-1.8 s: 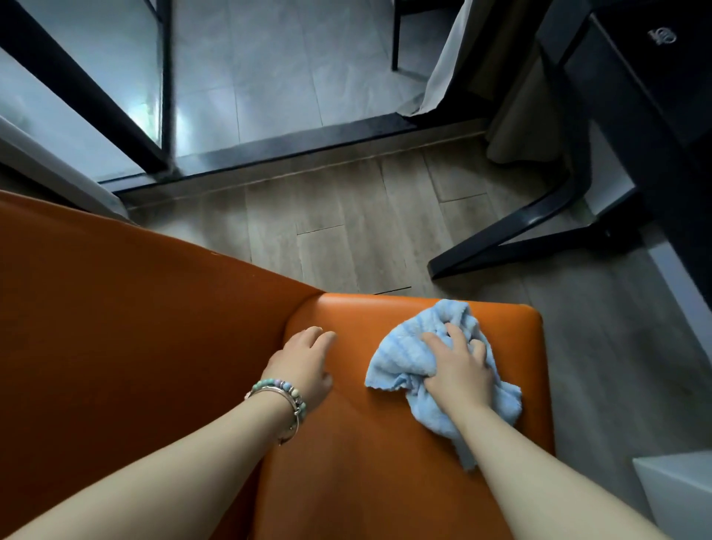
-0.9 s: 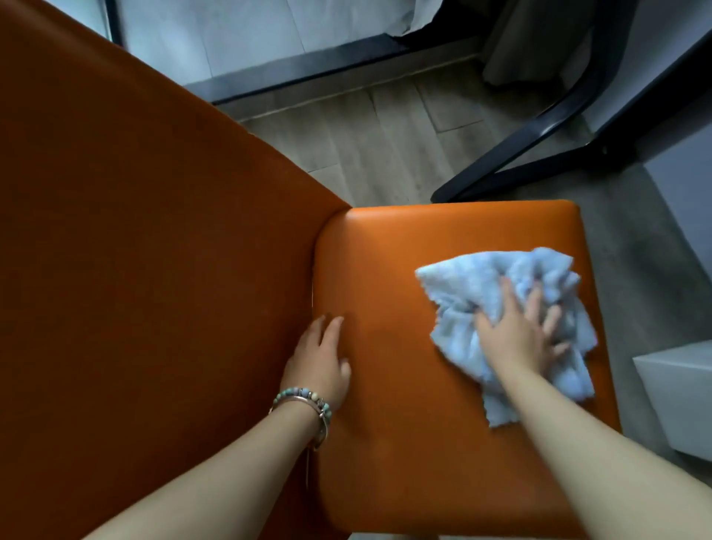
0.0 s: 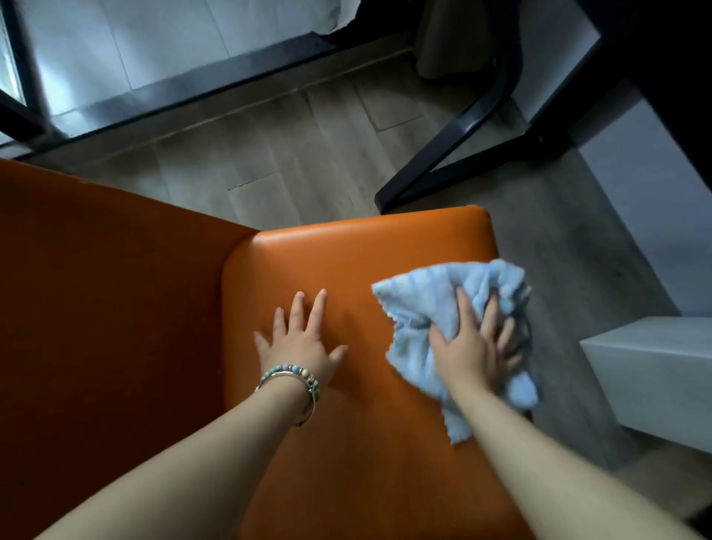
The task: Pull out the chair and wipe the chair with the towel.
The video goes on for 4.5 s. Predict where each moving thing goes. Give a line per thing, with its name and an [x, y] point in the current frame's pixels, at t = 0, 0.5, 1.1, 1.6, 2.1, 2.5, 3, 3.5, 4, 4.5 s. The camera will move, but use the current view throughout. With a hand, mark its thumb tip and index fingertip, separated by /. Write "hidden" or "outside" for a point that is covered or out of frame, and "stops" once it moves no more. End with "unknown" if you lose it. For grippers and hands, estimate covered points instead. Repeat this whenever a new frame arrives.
light blue towel: [456, 334] [466, 331] [464, 276] [457, 237] [361, 234] [322, 244] [446, 230] [441, 257] [283, 290] [377, 296]
left hand: [346, 339]/[321, 285] [348, 344]/[305, 274] [314, 347]/[286, 270] [295, 326]/[261, 258] [293, 319]/[251, 263] [291, 318]/[256, 269] [293, 319]/[250, 263] [281, 322]/[250, 275] [224, 355]/[212, 312] [301, 332]/[293, 289]
right hand: [432, 319]/[461, 283] [443, 324]/[472, 287] [442, 267]/[464, 233] [441, 219]/[463, 200] [331, 216]/[345, 208] [280, 230]/[294, 221] [429, 204]/[451, 199] [408, 257]/[431, 223] [243, 316]/[240, 272] [328, 318]/[333, 271]

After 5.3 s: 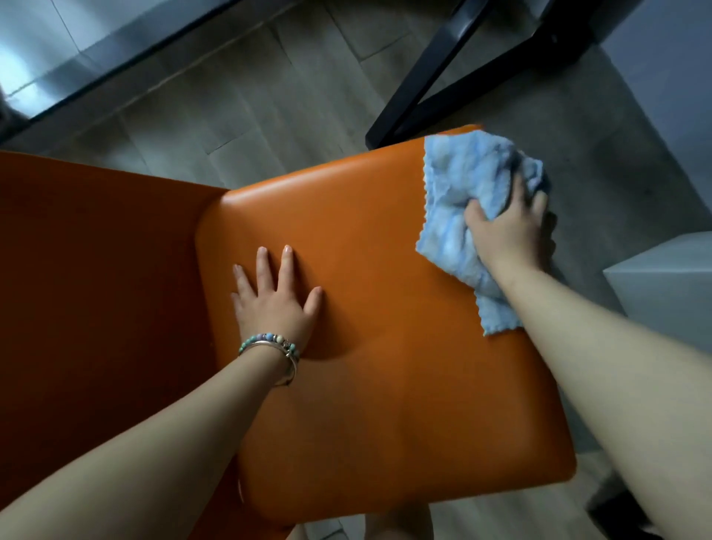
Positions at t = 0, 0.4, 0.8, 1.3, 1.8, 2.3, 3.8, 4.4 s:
light blue towel: [481, 217] [533, 334] [458, 386] [466, 401] [458, 305] [364, 272] [278, 355] [339, 418]
left hand: [318, 284]/[283, 241] [324, 316]/[299, 268] [301, 404]/[291, 337] [279, 461]/[271, 391] [290, 445]/[267, 390] [257, 441]/[241, 390] [239, 475]/[224, 449] [265, 526]/[273, 490]
right hand: [474, 201]/[514, 164] [539, 308]/[555, 315] [412, 396]/[445, 347] [420, 401]/[451, 351] [416, 308]/[439, 258] [325, 297]/[322, 246] [283, 405]/[238, 375] [343, 487]/[298, 445]

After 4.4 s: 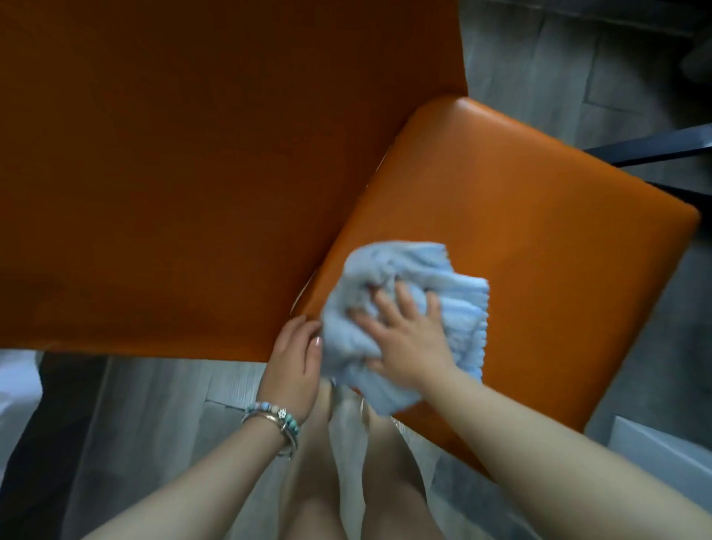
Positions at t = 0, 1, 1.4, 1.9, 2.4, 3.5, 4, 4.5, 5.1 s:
light blue towel: [403, 321] [420, 381] [488, 411] [503, 429] [513, 431] [420, 336] [422, 315] [421, 293] [392, 233]
left hand: [319, 335]/[322, 324] [297, 374]/[292, 356] [323, 365]/[332, 358] [336, 348]/[352, 312] [339, 352]/[354, 318] [339, 306]/[349, 277] [327, 290]/[337, 253] [330, 290]/[328, 252] [290, 304]/[286, 270]
right hand: [366, 367]/[357, 313] [379, 432]/[377, 365] [438, 388]/[491, 360] [464, 411]/[521, 404] [480, 415]/[532, 410] [379, 371]/[377, 318] [380, 355]/[379, 296] [389, 322]/[378, 285] [355, 248]/[340, 226]

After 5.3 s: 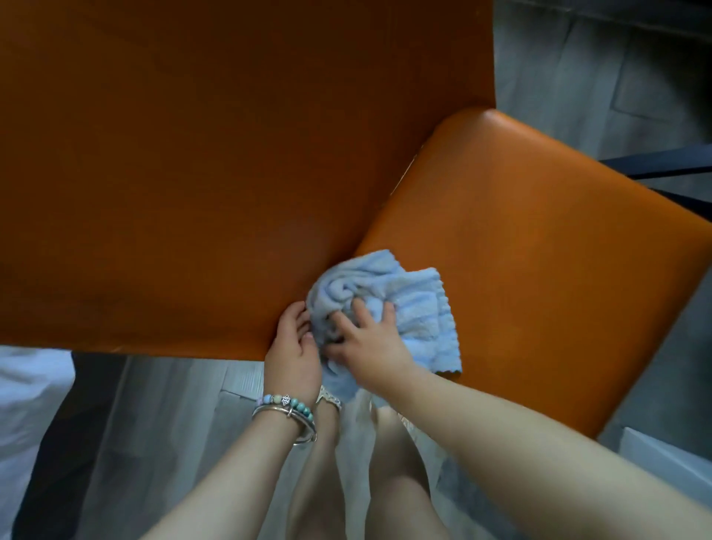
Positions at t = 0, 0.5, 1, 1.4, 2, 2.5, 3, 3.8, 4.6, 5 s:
light blue towel: [380, 320] [430, 364] [361, 371] [419, 303] [522, 207] [500, 188] [454, 236] [437, 278] [418, 302] [504, 265]
left hand: [303, 330]/[302, 298] [319, 371]/[325, 353] [339, 339]/[347, 317] [369, 285]/[368, 255] [374, 270]/[363, 253] [354, 290]/[346, 266] [338, 349]/[343, 334] [284, 329]/[269, 327] [286, 328]/[268, 323] [288, 328]/[268, 321]
right hand: [356, 368]/[346, 361] [394, 413]/[390, 378] [403, 322]/[405, 301] [476, 284]/[471, 294] [449, 160]/[468, 118] [421, 156]/[426, 140] [366, 251]/[370, 247] [338, 286]/[339, 276] [322, 338]/[332, 338] [452, 199]/[446, 166]

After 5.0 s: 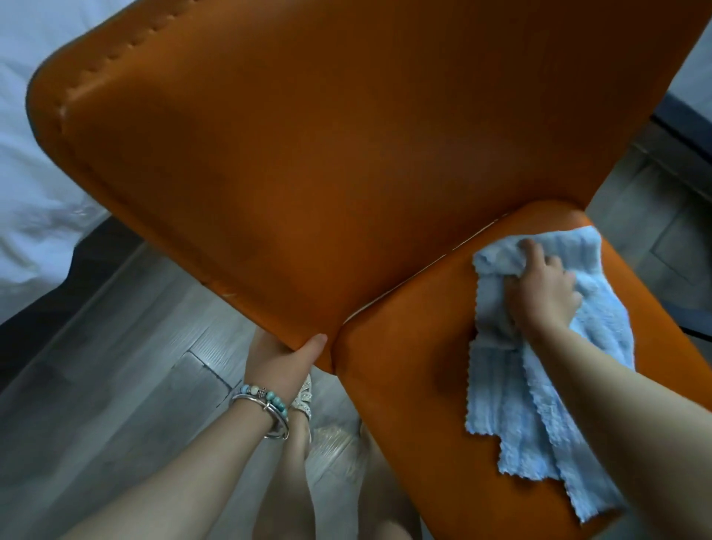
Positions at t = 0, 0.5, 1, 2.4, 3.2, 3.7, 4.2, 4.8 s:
light blue towel: [545, 356] [440, 356] [406, 417] [426, 385] [473, 505] [519, 536] outside [619, 483]
left hand: [328, 329]/[313, 315] [331, 334]/[313, 318] [328, 336]/[305, 304] [325, 341]/[305, 303] [321, 336]/[303, 304] [358, 441]/[366, 393] [421, 438]/[452, 392] [534, 381]/[563, 300]
right hand: [520, 274]/[525, 243] [359, 382]/[351, 377] [330, 469]/[322, 432] [336, 410]/[336, 361] outside/[391, 496] [424, 530]/[426, 498] [466, 537]/outside [595, 460]/[654, 489]

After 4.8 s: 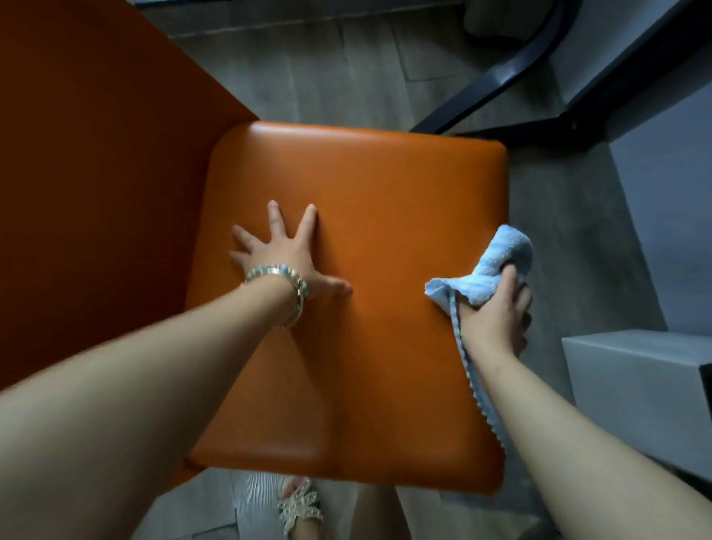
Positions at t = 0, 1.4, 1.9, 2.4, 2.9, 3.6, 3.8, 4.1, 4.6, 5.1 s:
light blue towel: [484, 284] [317, 266] hidden hidden hidden hidden outside outside outside [443, 78]
left hand: [353, 285]/[312, 202] [165, 215]/[169, 174] unknown
right hand: [455, 288]/[507, 261] [267, 198]/[266, 167] unknown

